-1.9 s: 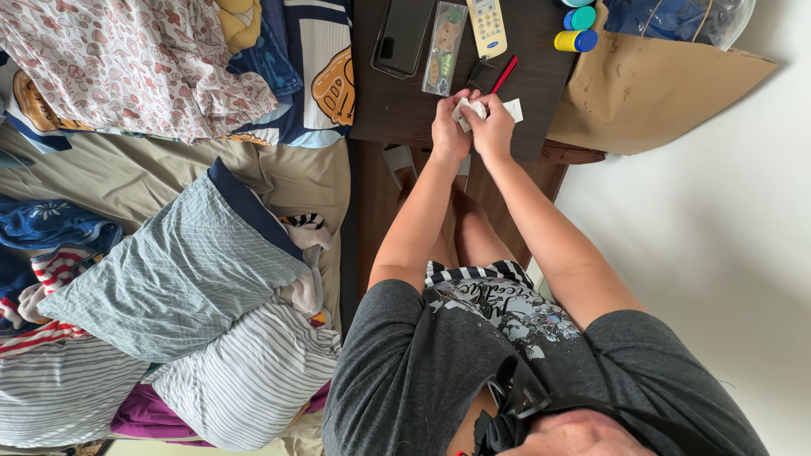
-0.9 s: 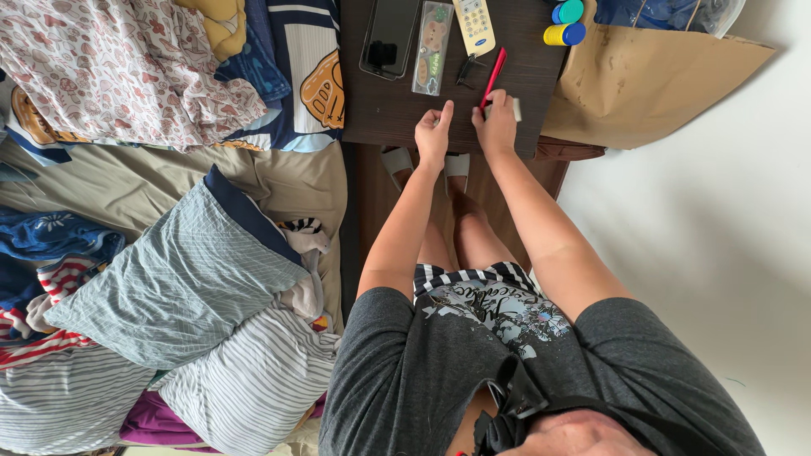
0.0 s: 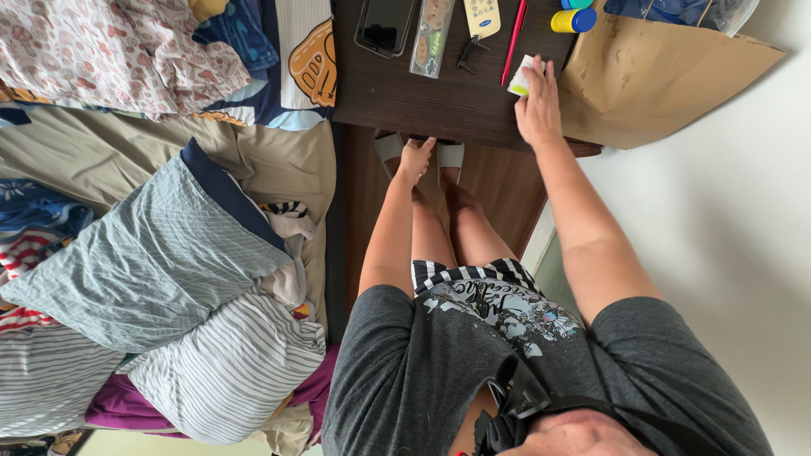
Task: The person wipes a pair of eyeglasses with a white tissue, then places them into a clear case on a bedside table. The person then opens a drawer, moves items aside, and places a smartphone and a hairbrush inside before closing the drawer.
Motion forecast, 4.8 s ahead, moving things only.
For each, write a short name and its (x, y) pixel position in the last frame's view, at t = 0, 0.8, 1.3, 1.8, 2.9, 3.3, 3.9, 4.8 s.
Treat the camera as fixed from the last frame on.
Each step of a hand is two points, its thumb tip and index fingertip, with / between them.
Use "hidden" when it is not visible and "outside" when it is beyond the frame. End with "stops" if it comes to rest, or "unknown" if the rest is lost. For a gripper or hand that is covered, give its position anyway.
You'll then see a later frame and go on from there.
white card with green label: (525, 76) (544, 70) stops
dark wooden drawer: hidden (438, 164) (446, 170) (425, 186) (409, 178) stops
wooden hairbrush: hidden (448, 170) (448, 170) (429, 194) (353, 203) (329, 195) (296, 243) (296, 243)
white power bank: hidden (419, 139) (419, 139) (419, 139) (419, 139) (419, 139) (419, 139) (456, 148)
left hand: (433, 137)/(430, 138) (442, 206)/(433, 195) (442, 224)/(439, 227) (393, 222)/(380, 222) (389, 222)/(363, 214) (388, 223)/(362, 216) (388, 223)/(364, 215) (392, 223)/(369, 216)
right hand: (525, 98)/(525, 69) (516, 153)/(522, 140) (478, 193)/(478, 189) (446, 215)/(448, 184) (377, 181)/(392, 178) (364, 154)/(385, 140) (393, 186)/(382, 155) (444, 175)/(450, 170)

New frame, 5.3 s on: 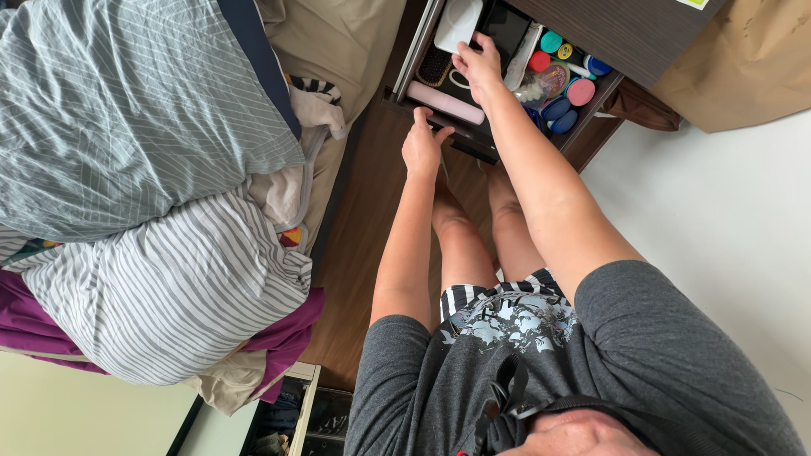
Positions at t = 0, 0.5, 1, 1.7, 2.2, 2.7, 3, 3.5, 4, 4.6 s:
stacked black smartphones: (506, 33) (506, 33) (499, 32) (509, 31) (512, 40) (512, 33) (503, 64) (442, 110) (434, 109) (433, 109)
left hand: (453, 129)/(427, 115) (451, 129)/(425, 113) (451, 129)/(425, 115) (451, 130)/(425, 117) (451, 130)/(426, 118) (450, 129)/(425, 116) (458, 114)/(444, 107) (434, 111)/(439, 112) (427, 112)/(430, 110) (426, 114)/(429, 113)
right hand: (460, 44)/(469, 33) (513, 56)/(534, 49) (469, 56)/(540, 41) (482, 55)/(547, 29) (488, 53)/(537, 43) (481, 55)/(550, 34) (477, 111)/(535, 66) (491, 48)/(496, 26) (494, 29)/(505, 5) (503, 73)/(534, 27)

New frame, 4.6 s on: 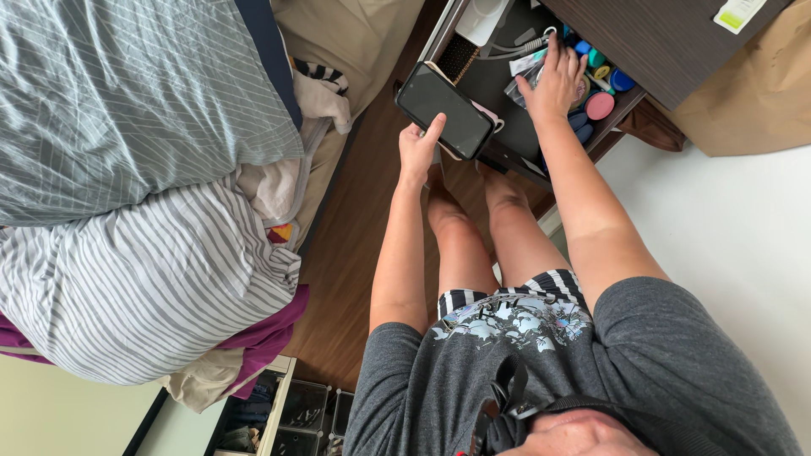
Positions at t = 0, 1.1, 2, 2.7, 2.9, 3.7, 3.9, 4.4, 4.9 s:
stacked black smartphones: (445, 110) (455, 113) (462, 115) (442, 118) (436, 119) (463, 125) (479, 133) (544, 122) (581, 140)
small clear plastic bag: (523, 76) (523, 76) (529, 89) (553, 103) (556, 103) (505, 154) (512, 172) (546, 177) (580, 197)
grey cord strap with metal ring: (520, 47) (520, 47) (520, 47) (520, 47) (520, 47) (520, 47) (520, 47) (520, 47) (537, 44)
small white and teal tube: hidden (520, 67) (520, 137) stops
left hand: (441, 117)/(444, 115) (449, 118)/(451, 128) (454, 119)/(452, 133) (435, 121)/(429, 140) (430, 122)/(425, 142) (460, 134)/(460, 134) (476, 134)/(473, 134) (494, 78)/(493, 64) (518, 60)/(514, 54)
right hand: (518, 79)/(555, 35) (521, 74)/(532, 69) (544, 106)/(559, 105) (571, 115)/(572, 112) (577, 101)/(574, 111) (519, 99)/(468, 132) (501, 136)/(478, 132) (540, 141)/(534, 126) (576, 157)/(568, 145)

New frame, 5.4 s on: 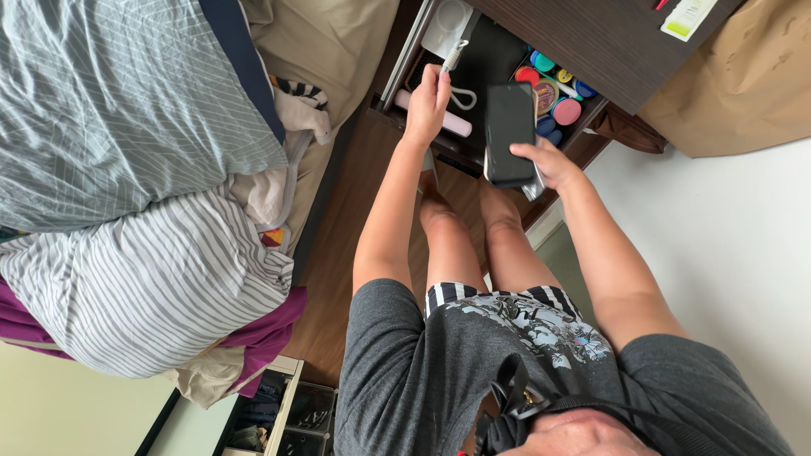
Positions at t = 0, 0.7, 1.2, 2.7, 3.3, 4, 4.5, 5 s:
stacked black smartphones: (511, 133) (468, 69) (463, 66) (452, 75) stops
small clear plastic bag: (532, 186) (484, 114) (478, 109) (493, 167) (491, 175) (530, 128) stops
grey cord strap with metal ring: (451, 73) (403, 105) (399, 110) (476, 162) (476, 169) (520, 136) (516, 151) (521, 151)
left hand: (447, 75)/(444, 79) (406, 108)/(411, 111) (405, 114)/(410, 118) (396, 48)/(415, 48) (464, 112)/(440, 122) (433, 110)/(433, 108) (480, 70)/(493, 68) (336, 87)/(358, 99)
right hand: (514, 149)/(504, 141) (462, 64)/(471, 61) (461, 66)/(493, 58) (473, 127)/(465, 138) (462, 141)/(457, 149) (529, 101)/(519, 103) (523, 114)/(515, 121) (531, 114)/(523, 122)

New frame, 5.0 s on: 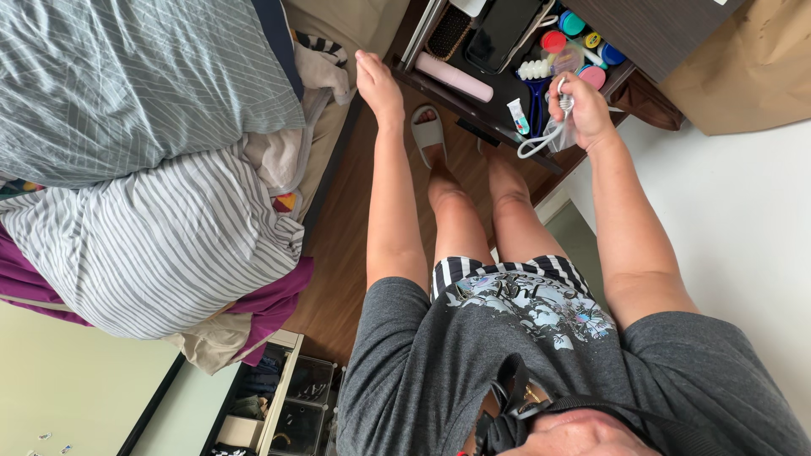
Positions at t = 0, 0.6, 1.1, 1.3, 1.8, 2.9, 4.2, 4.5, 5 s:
wooden hairbrush: (449, 30) (449, 30) (449, 30) (449, 30) (495, 9) (479, 66) (608, 55) (576, 47) (547, 53)
small clear plastic bag: (565, 108) (530, 114) (528, 125) (527, 129) (525, 139) (494, 101) (511, 45) stops
grey cord strap with metal ring: (554, 124) (524, 80) (490, 74) (495, 82) (505, 91) (537, 97) stops
small white and teal tube: (518, 117) (518, 117) (518, 117) (518, 117) (518, 117) (518, 117) (518, 117) (538, 122) (542, 118)
left hand: (361, 49)/(383, 63) (460, 81)/(462, 67) (459, 65)/(447, 51) (460, 51)/(449, 37) (465, 55)/(453, 37) (440, 131)/(420, 131) (515, 149)/(489, 116) (501, 130)/(478, 104) (485, 125)/(467, 106)
right hand: (566, 86)/(556, 95) (519, 82)/(510, 80) (486, 84)/(490, 69) (500, 93)/(503, 84) (510, 106)/(512, 100) (512, 83)/(508, 67) (502, 123)/(513, 98) (549, 113)/(549, 125) (544, 112)/(555, 115)

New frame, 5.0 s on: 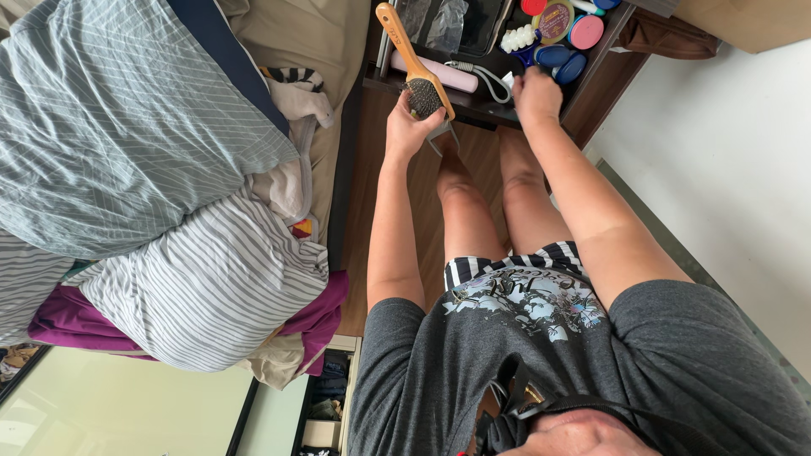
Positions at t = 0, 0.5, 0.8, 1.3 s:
wooden hairbrush: (416, 70) (408, 71) (409, 71) (445, 55)
small white and teal tube: (511, 82) (517, 87) (521, 91) (528, 96)
left hand: (444, 110)/(424, 92) (438, 113)/(421, 95) (440, 112)/(425, 95) (467, 103)/(439, 81)
right hand: (512, 76)/(524, 76) (477, 74)/(483, 72) (477, 73)/(478, 66) (495, 139)/(501, 105)

